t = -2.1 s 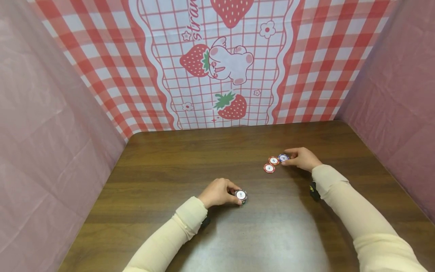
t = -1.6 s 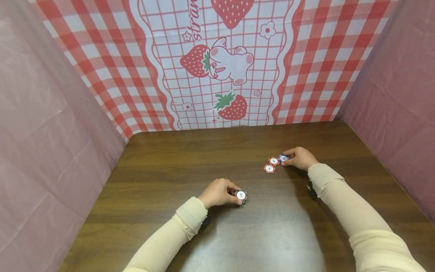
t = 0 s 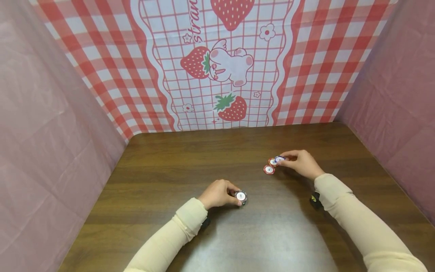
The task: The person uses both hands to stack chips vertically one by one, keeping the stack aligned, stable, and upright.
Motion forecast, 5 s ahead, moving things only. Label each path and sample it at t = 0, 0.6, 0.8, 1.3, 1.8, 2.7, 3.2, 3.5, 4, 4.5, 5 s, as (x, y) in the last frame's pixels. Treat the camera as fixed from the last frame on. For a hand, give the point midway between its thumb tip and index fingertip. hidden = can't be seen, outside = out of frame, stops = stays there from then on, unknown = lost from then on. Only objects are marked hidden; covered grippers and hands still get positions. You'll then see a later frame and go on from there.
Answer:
blue poker chip: (279, 160) (265, 169) (260, 174) (251, 184) (245, 191) (242, 194) stops
right hand: (283, 160) (269, 169) (263, 174) (254, 185) (247, 191) (245, 195) (244, 195) (244, 195) (249, 185) (258, 173) (276, 161)

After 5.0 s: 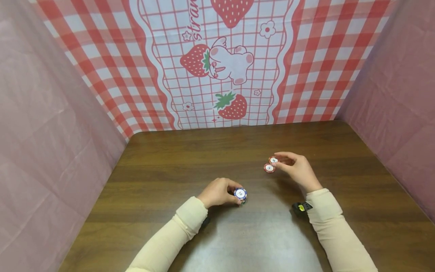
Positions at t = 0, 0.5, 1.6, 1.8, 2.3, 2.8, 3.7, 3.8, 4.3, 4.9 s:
orange poker chip: (273, 160) (273, 160) (273, 160) (273, 160) (274, 161) (273, 161) (275, 161) (275, 161) (264, 169) (250, 182)
right hand: (277, 159) (284, 155) (279, 158) (277, 159) (276, 161) (277, 161) (278, 161) (277, 162) (267, 169) (252, 183)

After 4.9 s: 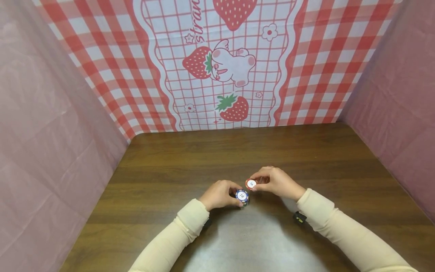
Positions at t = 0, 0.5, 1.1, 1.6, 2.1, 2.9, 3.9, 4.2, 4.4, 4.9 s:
orange poker chip: (251, 184) (244, 193) stops
right hand: (254, 185) (247, 193) (245, 195) (244, 196) (248, 189) (274, 160) (274, 169) stops

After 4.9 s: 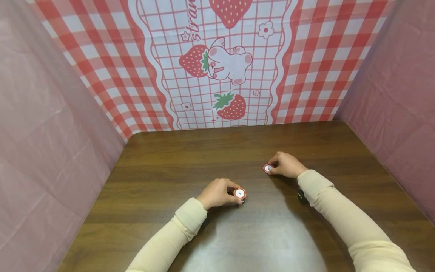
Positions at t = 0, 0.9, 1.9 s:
red poker chip: (268, 168) (254, 170) (239, 186)
right hand: (272, 169) (258, 170) (243, 186)

